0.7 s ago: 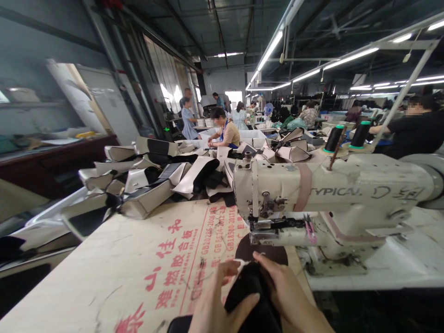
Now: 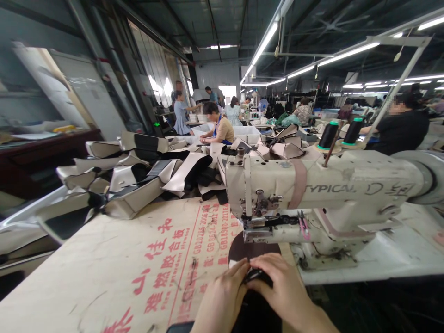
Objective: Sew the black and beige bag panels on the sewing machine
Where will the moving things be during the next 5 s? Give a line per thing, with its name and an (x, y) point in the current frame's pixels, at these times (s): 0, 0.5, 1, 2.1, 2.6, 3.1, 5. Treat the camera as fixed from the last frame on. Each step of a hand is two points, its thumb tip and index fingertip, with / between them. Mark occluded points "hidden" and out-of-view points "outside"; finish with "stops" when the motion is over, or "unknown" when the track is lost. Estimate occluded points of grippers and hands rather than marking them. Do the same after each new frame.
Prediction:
black and beige bag panel: (255, 305) (247, 299) (248, 303) (253, 313) (249, 302) (236, 327) (205, 246)
left hand: (242, 283)/(251, 263) (254, 325)/(251, 307) (255, 283)/(244, 302) (237, 292)/(255, 270) (242, 271)/(253, 275) (222, 301)/(248, 284) unknown
right hand: (249, 285)/(249, 266) (262, 301)/(249, 296) (257, 307)/(265, 313) (260, 273)/(256, 277) (257, 272)/(252, 277) (254, 270)/(254, 278) (246, 230)/(238, 243)

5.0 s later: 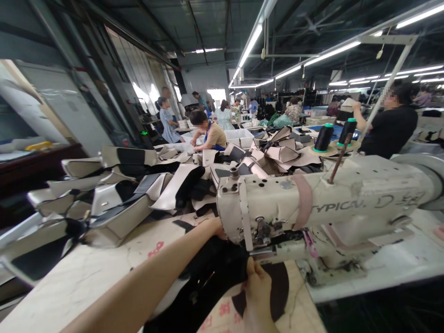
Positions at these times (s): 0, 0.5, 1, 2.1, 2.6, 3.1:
black and beige bag panel: (205, 282) (188, 274) (189, 276) (187, 280) (188, 278) (188, 276)
right hand: (250, 256)/(242, 271) (250, 258)/(244, 270) (250, 259)/(241, 266) (249, 256)/(246, 267) (250, 255)/(247, 268) (272, 258)/(270, 268)

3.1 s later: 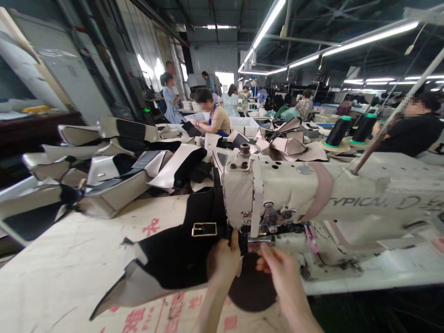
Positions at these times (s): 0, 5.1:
black and beige bag panel: (179, 254) outside
left hand: (234, 236)/(235, 249) outside/(145, 311)
right hand: (270, 246)/(266, 256) (196, 296)/(195, 278)

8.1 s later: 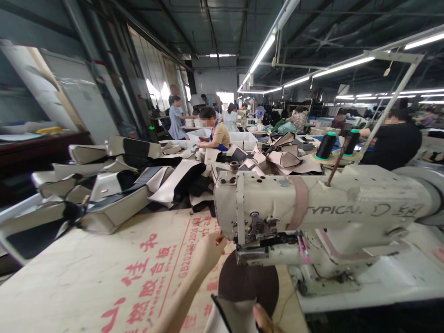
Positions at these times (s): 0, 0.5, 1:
black and beige bag panel: hidden (238, 325) outside
left hand: (227, 242)/(226, 248) (228, 250)/(232, 251) outside/(244, 325)

